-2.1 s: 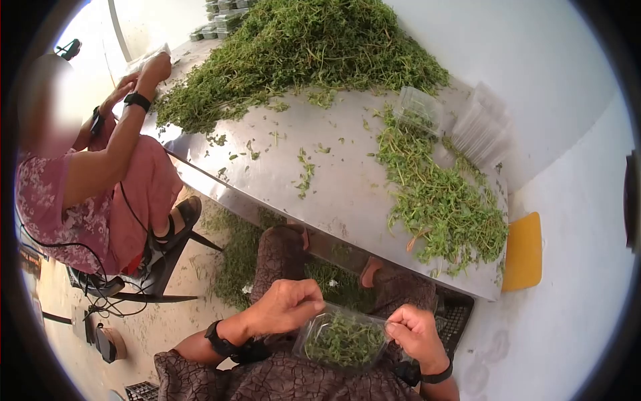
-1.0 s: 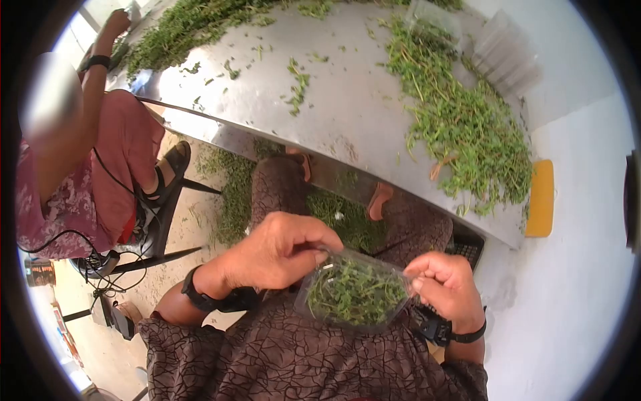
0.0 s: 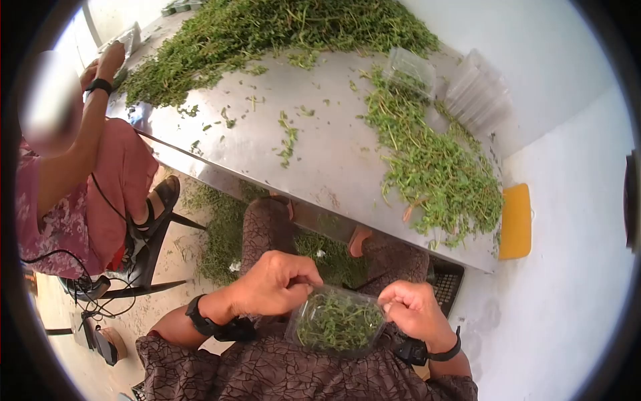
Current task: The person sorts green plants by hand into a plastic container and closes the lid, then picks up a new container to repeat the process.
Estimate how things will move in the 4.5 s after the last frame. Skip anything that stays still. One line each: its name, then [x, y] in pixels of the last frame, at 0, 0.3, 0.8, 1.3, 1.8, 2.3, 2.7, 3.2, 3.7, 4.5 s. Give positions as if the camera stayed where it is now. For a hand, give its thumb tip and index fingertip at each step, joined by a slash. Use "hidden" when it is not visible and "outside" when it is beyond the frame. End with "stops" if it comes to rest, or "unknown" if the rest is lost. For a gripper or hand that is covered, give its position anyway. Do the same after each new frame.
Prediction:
left hand: [307, 288]/[317, 286] [306, 287]/[316, 286] [303, 295]/[322, 291] [309, 293]/[325, 292] [299, 290]/[322, 283] [308, 289]/[325, 288] [309, 284]/[327, 281] [314, 288]/[333, 282] [312, 292]/[333, 288] [314, 299]/[336, 295]

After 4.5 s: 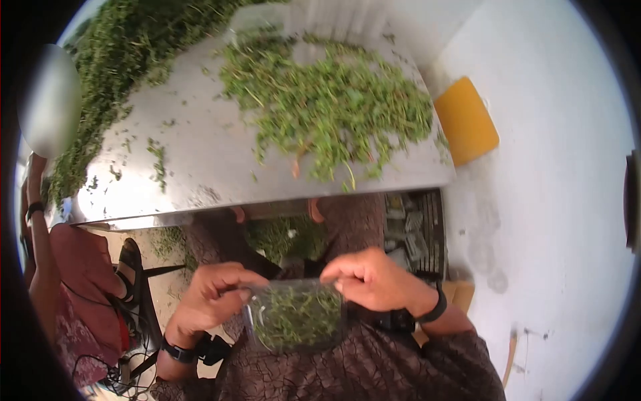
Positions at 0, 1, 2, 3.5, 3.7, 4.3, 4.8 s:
clear plastic clamshell filled with greens: [296, 316] [302, 307] [294, 293] [279, 2] stops
large bunch of green stems: hidden hidden hidden [148, 6] [148, 6] [148, 6] [128, 23]
left hand: [246, 299]/[264, 287] [247, 293]/[261, 282] [225, 287]/[239, 268] [269, 233]/[278, 232] [258, 215]/[274, 216] [229, 178]/[243, 178] [229, 191]/[241, 187]
right hand: [340, 285]/[326, 283] [332, 278]/[319, 276] [328, 266]/[312, 263] outside outside [112, 35]/outside [146, 14]/[141, 5]

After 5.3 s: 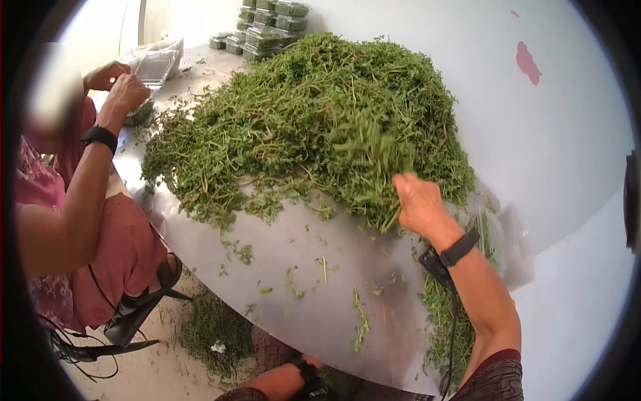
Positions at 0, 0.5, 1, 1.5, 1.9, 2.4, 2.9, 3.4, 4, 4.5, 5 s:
large bunch of green stems: [373, 160] [392, 212] [416, 238] [407, 249] [407, 249] [407, 249] [407, 249] [407, 249] [407, 249] [393, 259] [440, 305]
left hand: [330, 351]/[336, 346] [327, 363]/[333, 358] [353, 367]/[360, 363] unknown
right hand: [410, 200]/[400, 182] [412, 242]/[422, 185] [406, 263]/[400, 248] [424, 343]/[420, 320] [444, 333]/[444, 313] [456, 383]/[459, 364] [502, 306]/[488, 296] [494, 251]/[474, 254] [459, 257]/[467, 253] [397, 272]/[398, 253] [448, 329]/[442, 330]

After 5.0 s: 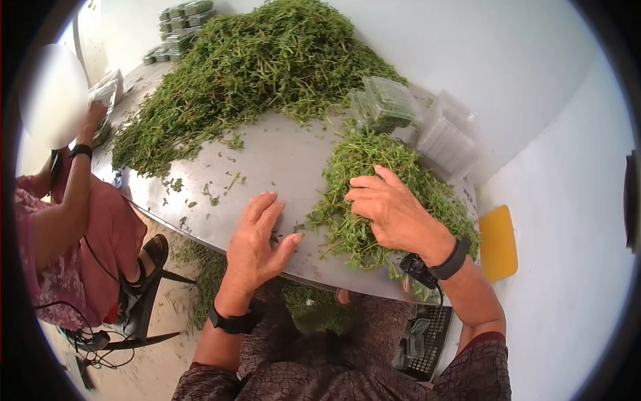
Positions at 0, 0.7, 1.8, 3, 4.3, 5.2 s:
large bunch of green stems: [369, 195] [381, 189] stops
open clear plastic clamshell: hidden [467, 130] [459, 128] [463, 128] [468, 80] [281, 191]
left hand: [291, 237]/[281, 204] [294, 239]/[282, 211] [292, 239]/[283, 211] [289, 239]/[283, 211] [290, 234]/[275, 197] [249, 249]/[251, 229]
right hand: [374, 214]/[364, 215] [466, 146]/[466, 131] [466, 124]/[463, 122] [469, 112]/[476, 119] [469, 113]/[495, 123] [296, 247]/[296, 223]

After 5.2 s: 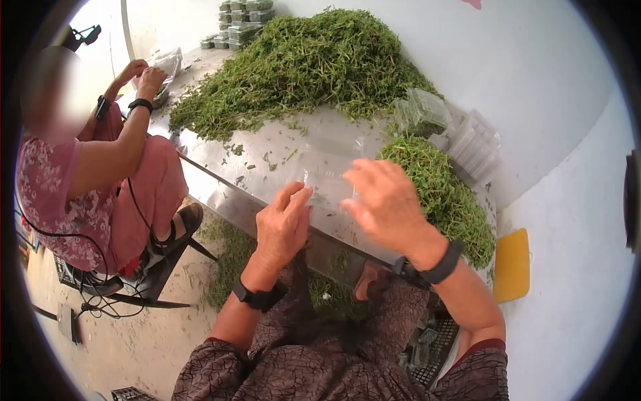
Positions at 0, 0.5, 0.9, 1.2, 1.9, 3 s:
open clear plastic clamshell: [333, 168] [320, 164] [320, 164] [320, 164] [320, 164] [328, 171]
small handful of green sprigs: hidden hidden hidden [466, 220] [472, 196] [344, 186]
left hand: [301, 209]/[309, 189] [318, 207]/[325, 189] [301, 200]/[310, 176] [322, 211]/[336, 198] [325, 210]/[337, 199] [335, 233]/[348, 215]
right hand: [347, 205]/[353, 182] [403, 234]/[400, 216] [429, 228]/[431, 206] [407, 234]/[432, 194] [478, 196]/[477, 191] [376, 218]/[377, 197]

